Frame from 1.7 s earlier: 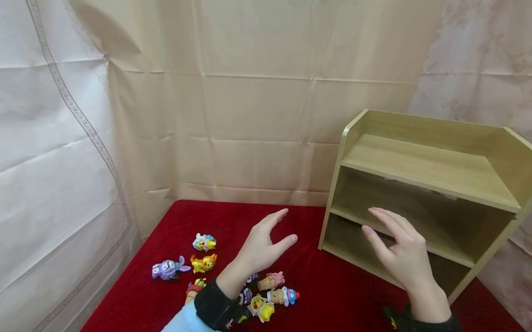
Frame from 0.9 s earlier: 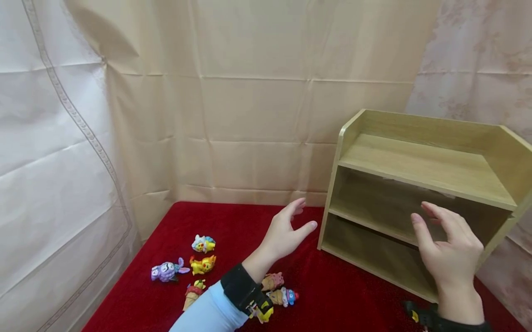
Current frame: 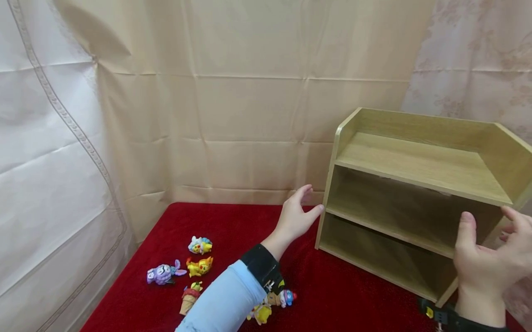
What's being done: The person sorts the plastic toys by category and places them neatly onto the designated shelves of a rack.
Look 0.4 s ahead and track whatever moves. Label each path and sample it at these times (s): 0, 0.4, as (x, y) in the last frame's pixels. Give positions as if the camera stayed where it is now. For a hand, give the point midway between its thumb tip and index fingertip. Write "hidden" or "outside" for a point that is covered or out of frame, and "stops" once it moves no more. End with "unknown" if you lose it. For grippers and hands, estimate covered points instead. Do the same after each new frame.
right hand: (487, 211) (502, 210)

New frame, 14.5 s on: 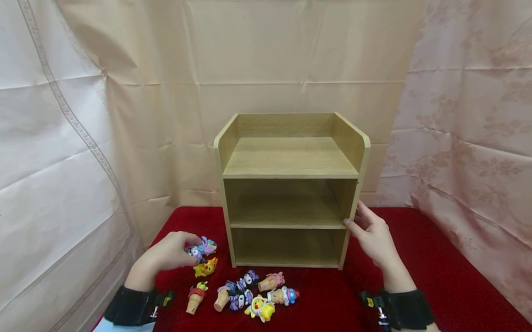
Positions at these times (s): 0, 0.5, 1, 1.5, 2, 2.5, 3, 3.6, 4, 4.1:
light purple bunny-eared figurine: (195, 253) (206, 247) (215, 243) (222, 233) (229, 223) (235, 209) (242, 188) (246, 167) (248, 158) hidden
left hand: (202, 254) (212, 251) (222, 247) (228, 235) (233, 225) (241, 211) (250, 191) (253, 168) (254, 157) unknown

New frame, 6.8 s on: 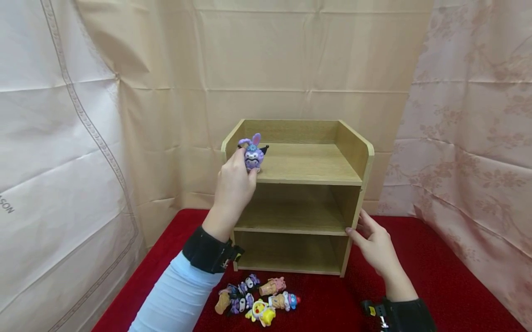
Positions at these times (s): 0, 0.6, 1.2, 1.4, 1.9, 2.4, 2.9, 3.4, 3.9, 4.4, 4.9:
left hand: (253, 159) (250, 160) (249, 166) (248, 172) (236, 182) (231, 195) (233, 212) (240, 235) (249, 253) (254, 265) (255, 272)

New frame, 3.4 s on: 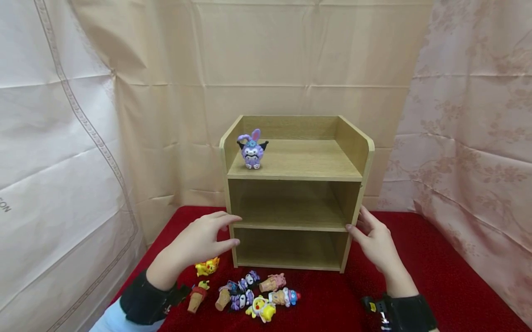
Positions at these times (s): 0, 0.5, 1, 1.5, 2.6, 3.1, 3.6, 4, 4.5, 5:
small black and purple figurine: (249, 279) (249, 279) (249, 279) (249, 279) (254, 278) (255, 278) (254, 278) (254, 271) (256, 263) (260, 253)
left hand: (239, 232) (248, 250) (253, 262) (255, 269) (256, 282) (256, 283) (255, 284) (256, 277) (260, 269) (265, 257)

